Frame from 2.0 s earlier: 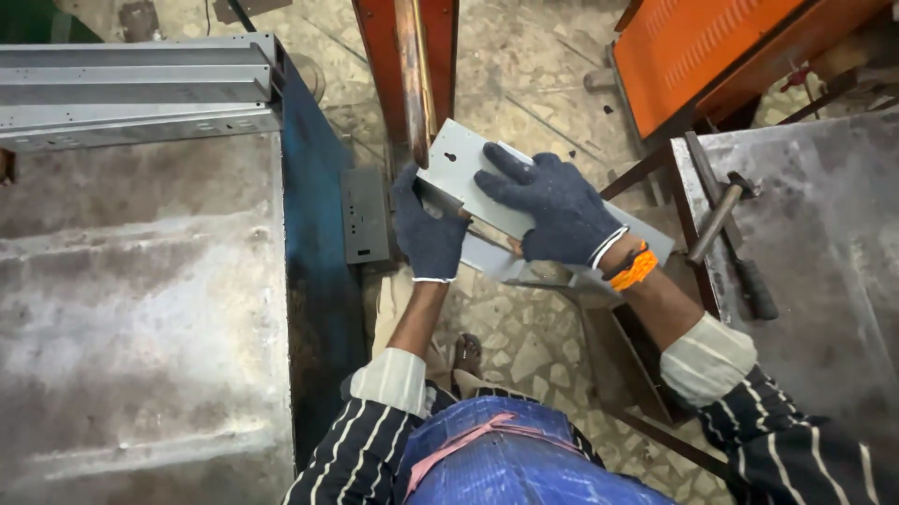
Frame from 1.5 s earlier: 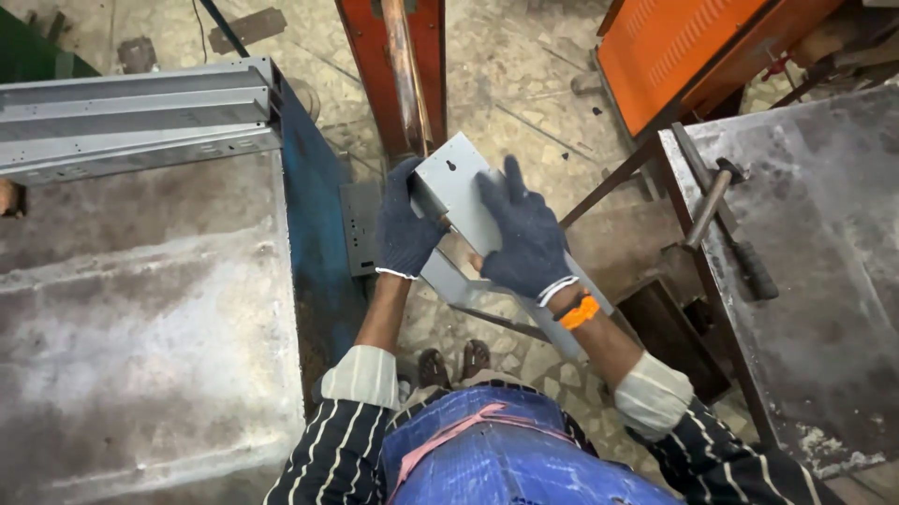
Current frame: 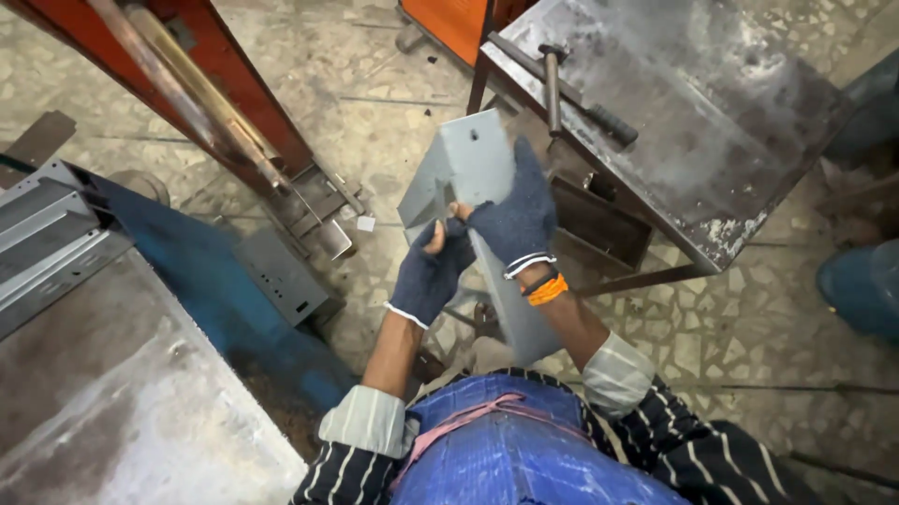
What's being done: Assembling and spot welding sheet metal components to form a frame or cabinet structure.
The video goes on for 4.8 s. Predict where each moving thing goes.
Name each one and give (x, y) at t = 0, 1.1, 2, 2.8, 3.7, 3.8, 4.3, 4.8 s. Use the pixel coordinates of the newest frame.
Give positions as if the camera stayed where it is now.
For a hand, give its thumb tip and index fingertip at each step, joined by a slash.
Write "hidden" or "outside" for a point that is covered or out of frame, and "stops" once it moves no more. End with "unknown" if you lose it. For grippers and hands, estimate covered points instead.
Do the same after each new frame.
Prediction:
grey sheet metal frame: (480, 231) (413, 202) (380, 224) (376, 219) (386, 225) (391, 231) (392, 227) (447, 213)
hammer with wooden handle: (552, 87) (533, 70) (495, 138) (488, 169) (517, 122) (520, 131) (524, 133) (529, 67)
small flat metal strip: hidden (433, 155) (451, 212) (446, 212) (447, 206) (447, 208) (446, 200) (441, 170)
left hand: (435, 226)/(451, 221) (416, 161)/(411, 168) (433, 185)/(420, 201) (428, 190)/(416, 199) (429, 183)/(415, 200) (429, 182)/(414, 199) (426, 177)/(415, 196) (419, 155)/(417, 189)
right hand: (467, 205)/(518, 140) (531, 79)/(542, 81) (520, 127)/(503, 134) (512, 150)/(498, 155) (538, 118)/(523, 113) (546, 113)/(527, 113) (558, 116)/(539, 114) (544, 87)/(550, 60)

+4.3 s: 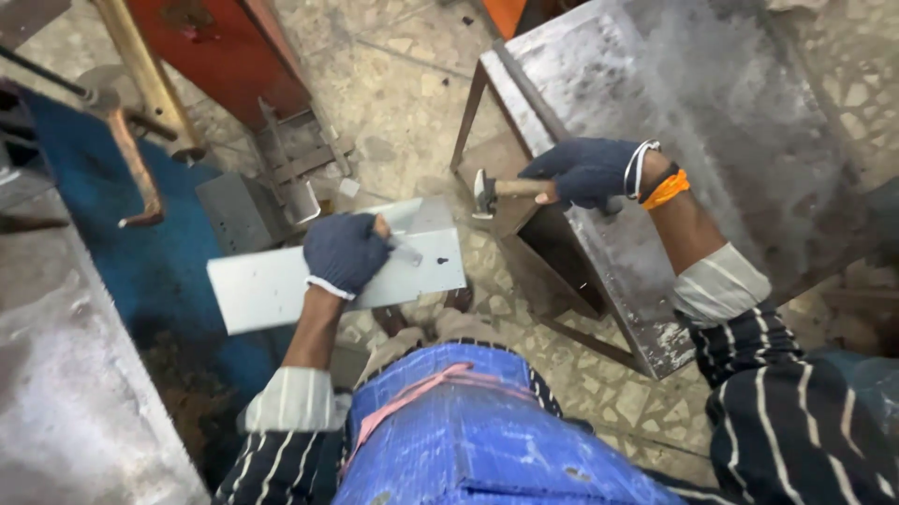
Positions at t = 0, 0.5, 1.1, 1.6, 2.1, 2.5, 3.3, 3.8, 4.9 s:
grey sheet metal frame: (337, 269) (399, 270) (386, 263) (295, 296) (365, 278) (384, 282) (235, 305) (301, 261) (257, 297)
hammer with wooden handle: (517, 189) (561, 96) (547, 117) stops
small flat metal strip: (405, 252) (406, 220) (385, 203) (316, 240) (337, 259) (263, 227) (319, 215) (267, 225) (133, 255)
left hand: (387, 225)/(374, 237) (383, 203)/(376, 233) (358, 190)/(358, 220) (277, 217)/(290, 247) (291, 241)/(324, 268) (227, 240)/(266, 248) (278, 205)/(298, 228) (245, 221)/(250, 228) (121, 298)/(119, 294)
right hand: (542, 207)/(528, 189) (561, 134)/(578, 104) (467, 206)/(459, 195) (399, 143)/(388, 178) (378, 198)/(386, 218) (359, 202)/(387, 233) (343, 283)/(339, 244) (382, 255)/(401, 229) (299, 278)/(337, 265)

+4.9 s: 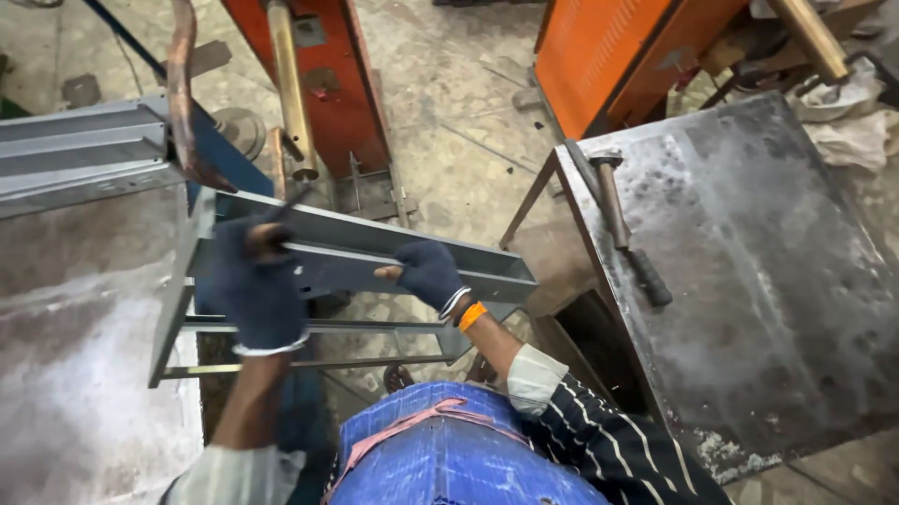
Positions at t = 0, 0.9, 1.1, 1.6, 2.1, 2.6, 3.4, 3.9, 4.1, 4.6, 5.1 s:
grey sheet metal frame: (337, 281) (288, 347) (253, 353) (206, 323) (198, 312) (203, 280) (178, 290) (182, 286) (192, 283) (196, 287) (193, 291)
small flat metal strip: (291, 205) (292, 247) (248, 240) (183, 230) (197, 207) (182, 161) (182, 234) (264, 188) (260, 175) (240, 164) (245, 166)
left hand: (271, 234)/(272, 230) (268, 254)/(283, 280) (218, 248)/(238, 274) (150, 239)/(180, 259) (168, 212)/(184, 236) (165, 172)/(181, 196) (149, 246)/(164, 253) (181, 222)/(168, 182) (186, 221)/(176, 180) (191, 224)/(182, 187) (194, 223)/(183, 185)
right hand: (375, 273)/(408, 271) (357, 293)/(361, 269) (329, 272)/(321, 247) (247, 276)/(267, 215) (238, 267)/(260, 176) (230, 242)/(251, 150) (222, 239)/(248, 195) (282, 200)/(276, 193) (283, 186)/(276, 173) (261, 179)/(242, 161) (245, 165)/(236, 158)

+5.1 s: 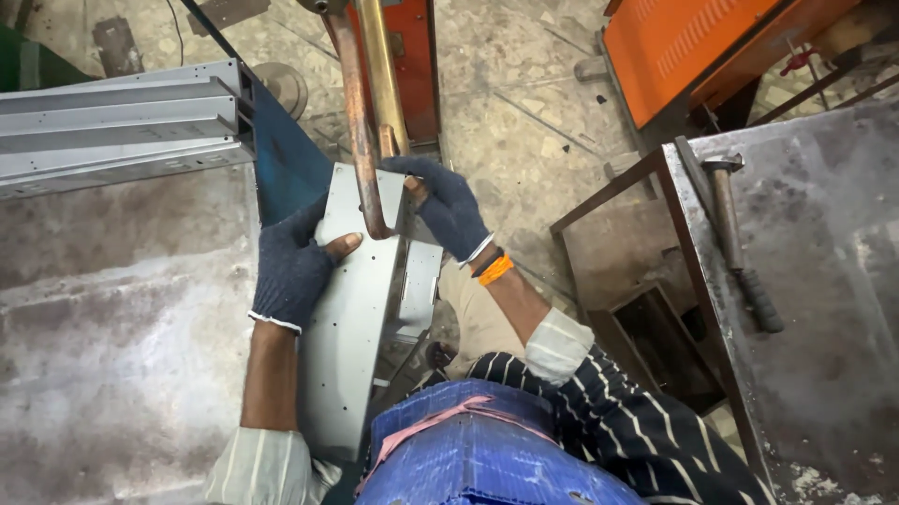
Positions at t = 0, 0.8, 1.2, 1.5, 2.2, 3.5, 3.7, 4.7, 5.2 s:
grey sheet metal frame: (354, 309) (358, 309) (356, 312) (355, 311) (355, 307) (365, 325) (363, 330) (363, 328) (363, 322)
small flat metal strip: (405, 175) (405, 181) (406, 185) hidden hidden (413, 203) (418, 208) hidden hidden
left hand: (356, 238)/(339, 194) (346, 227)/(334, 202) (348, 231)/(337, 205) (346, 234)/(335, 205) (346, 225)/(340, 200) (353, 247)/(343, 222) (355, 252)/(346, 226) (356, 249)/(345, 228) (357, 252)/(351, 252)
right hand: (408, 176)/(393, 165) (408, 184)/(394, 171) (406, 188)/(394, 176) (399, 226)/(394, 178) (380, 228)/(399, 177) (414, 209)/(401, 194) (412, 212)/(401, 199) (390, 255)/(411, 202) (388, 264)/(410, 205)

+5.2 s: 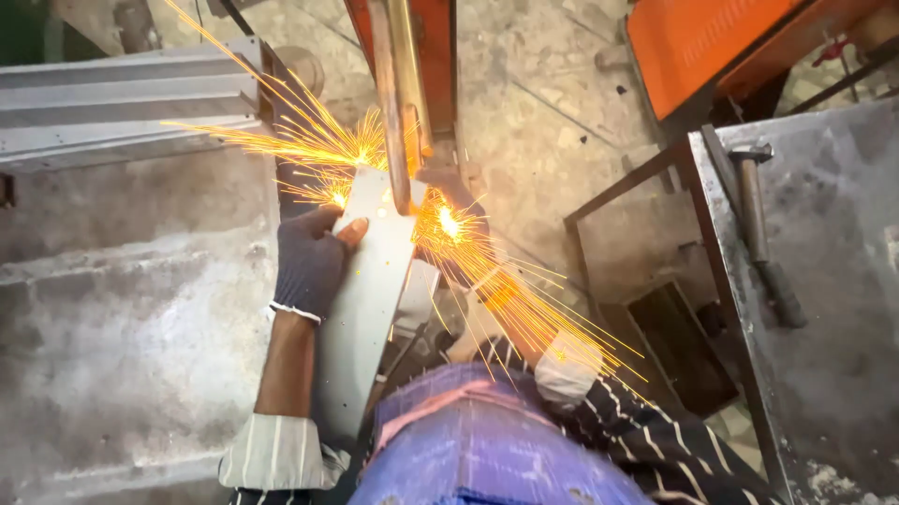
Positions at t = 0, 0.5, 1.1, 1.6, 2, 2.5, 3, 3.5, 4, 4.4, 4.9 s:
grey sheet metal frame: (368, 295) (368, 267) (316, 257) (317, 260) (325, 287) (348, 332) (441, 341) (492, 294) (622, 357) (712, 425) (833, 430)
small flat metal strip: hidden hidden hidden hidden hidden (486, 209) (492, 229) (527, 190) (570, 219) (595, 267) (612, 229)
left hand: (364, 225)/(358, 226) (364, 187)/(355, 170) (356, 170)/(331, 138) (354, 174)/(342, 154) (340, 184)/(338, 186) (357, 232)/(354, 226) (493, 245)/(480, 247) (535, 208)/(519, 222) (589, 222)/(565, 212) (643, 290)/(610, 255) (647, 234)/(632, 230)
right hand: (394, 237)/(417, 177) (398, 194)/(422, 148) (411, 246)/(426, 176) (424, 246)/(420, 182) (432, 231)/(430, 199) (508, 222)/(508, 214) (554, 243)/(542, 230) (591, 306)/(593, 285) (650, 359)/(679, 361) (701, 372)/(741, 393) (807, 379)/(852, 410)

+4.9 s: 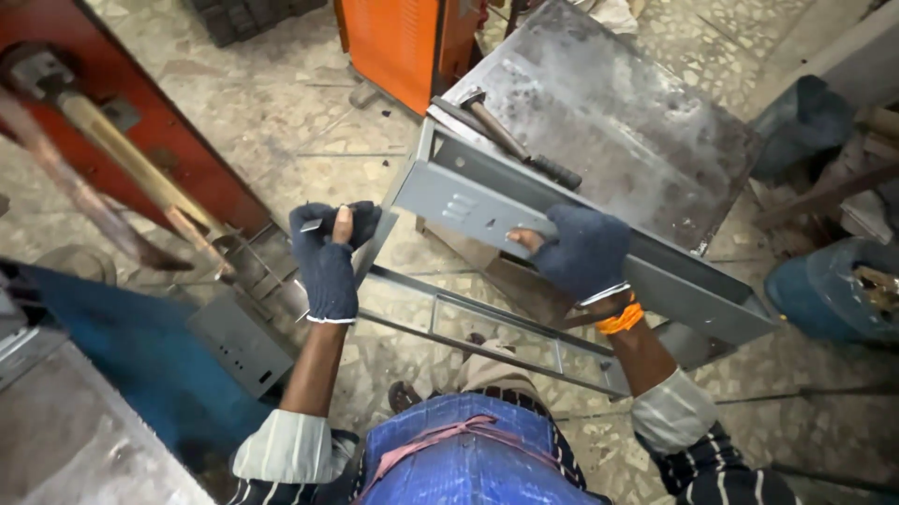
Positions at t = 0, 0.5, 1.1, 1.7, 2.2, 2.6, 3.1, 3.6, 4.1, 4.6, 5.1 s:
grey sheet metal frame: (548, 260) (659, 140) (686, 63) (690, 32) (687, 28) (663, 42) (662, 40) (659, 40) (661, 37) (660, 40) (670, 51)
hammer with wooden handle: (496, 126) (496, 126) (496, 126) (478, 126) (434, 60) (457, 43) (466, 51) (462, 25) (459, 28) (450, 46) (447, 125)
small flat metal strip: (313, 224) (387, 159) (465, 159) hidden hidden hidden hidden hidden hidden hidden hidden
left hand: (342, 211)/(333, 215) (387, 150)/(410, 158) (480, 153)/(485, 174) (501, 139)/(489, 151) (454, 91)/(441, 90) (465, 60)/(459, 59) (466, 71)/(464, 60) (466, 48)/(464, 38) (465, 51)/(462, 40) (454, 69)/(447, 72) (457, 137)/(450, 147)
right hand: (507, 237)/(551, 237) (601, 96)/(650, 100) (597, 9)/(634, 13) (591, 7)/(618, 12) outside (554, 1)/(575, 9) (555, 5)/(576, 15) (553, 1)/(573, 12) (553, 0)/(573, 11) (551, 5)/(572, 13) (614, 51)/(645, 28)

